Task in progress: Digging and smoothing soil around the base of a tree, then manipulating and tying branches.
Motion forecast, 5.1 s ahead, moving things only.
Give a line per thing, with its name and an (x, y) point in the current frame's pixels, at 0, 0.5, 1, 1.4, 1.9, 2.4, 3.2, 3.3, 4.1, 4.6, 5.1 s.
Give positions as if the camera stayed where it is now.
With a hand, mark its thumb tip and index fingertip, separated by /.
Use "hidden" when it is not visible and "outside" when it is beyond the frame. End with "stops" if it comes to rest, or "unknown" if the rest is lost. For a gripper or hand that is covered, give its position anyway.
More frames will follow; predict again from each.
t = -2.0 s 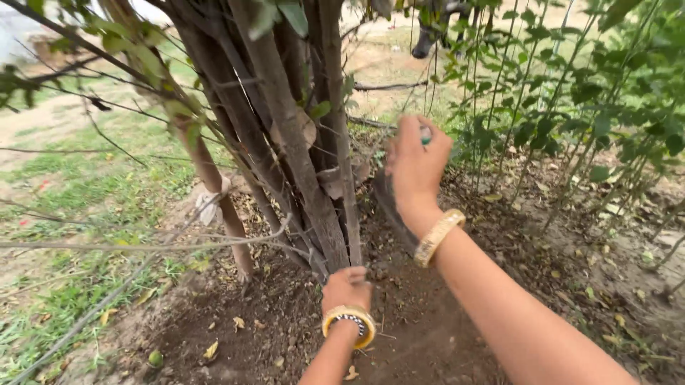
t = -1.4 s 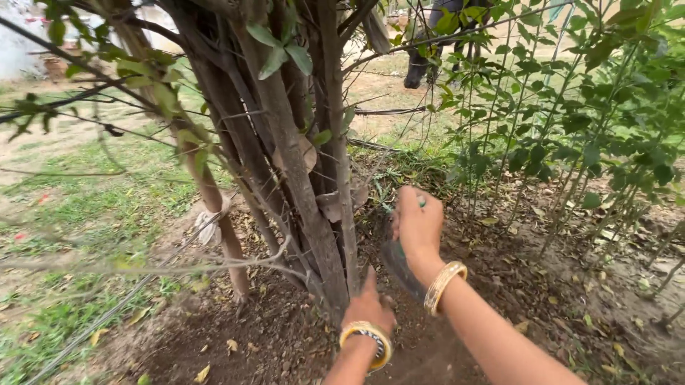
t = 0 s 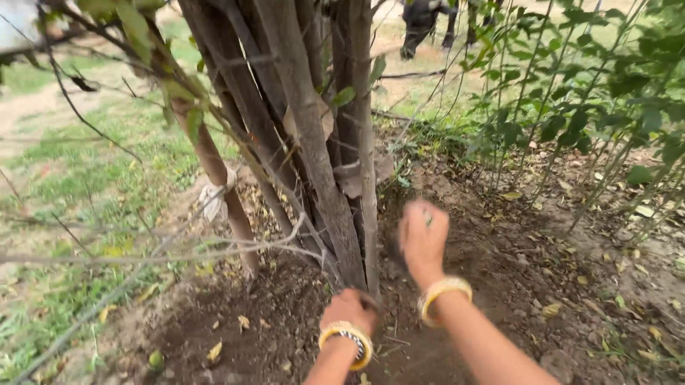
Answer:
small hand hoe with green handle: (405, 244) (404, 263) (446, 293) (431, 298) (423, 298) (450, 326) (337, 303) (330, 303) (274, 305) (256, 265) (245, 254)
left hand: (368, 308)/(363, 303) (369, 311)/(373, 309) (368, 305)/(369, 302) (364, 308)/(365, 306) (352, 306)/(350, 304) (337, 303)/(334, 300) (288, 277)/(287, 256) (289, 274)/(285, 248) (274, 268)/(269, 270) (291, 276)/(279, 258) (289, 266)/(279, 248)
right hand: (409, 207)/(407, 228) (376, 216)/(376, 223) (382, 265)/(378, 250) (380, 261)/(379, 252) (382, 269)/(381, 251) (411, 294)/(412, 283) (336, 264)/(335, 289) (329, 271)/(329, 296) (256, 301)/(267, 304) (229, 259)/(237, 247) (219, 240)/(232, 241)

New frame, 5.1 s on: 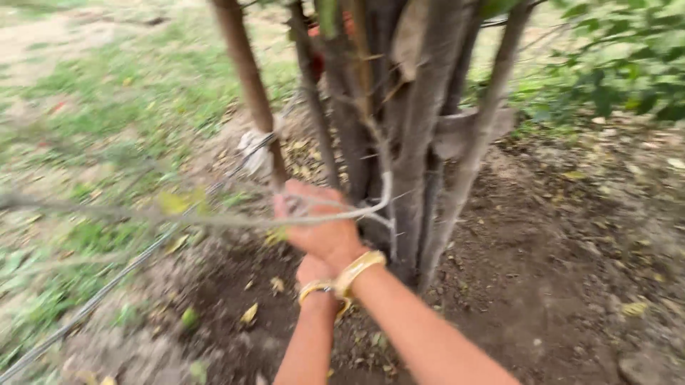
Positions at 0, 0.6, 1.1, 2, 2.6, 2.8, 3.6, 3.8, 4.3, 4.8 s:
small hand hoe with green handle: (308, 219) (290, 221) (318, 208) (336, 236) (348, 275) (385, 289) (468, 282) (525, 287) (500, 287) (493, 289)
left hand: (340, 232)/(327, 210) (334, 242)/(325, 228) (335, 251)/(330, 241) (296, 263)/(295, 259) (311, 300)/(307, 298) (351, 316)/(342, 313) (433, 343)/(435, 306) (429, 345)/(425, 321) (425, 340)/(426, 331) (422, 340)/(424, 333)
right hand: (278, 200)/(291, 202) (258, 199)/(271, 204) (302, 192)/(317, 200) (315, 217)/(327, 227) (323, 266)/(339, 273) (361, 288)/(381, 296) (455, 288)/(464, 285) (465, 307)/(455, 293) (449, 307)/(446, 296) (442, 300)/(442, 301)

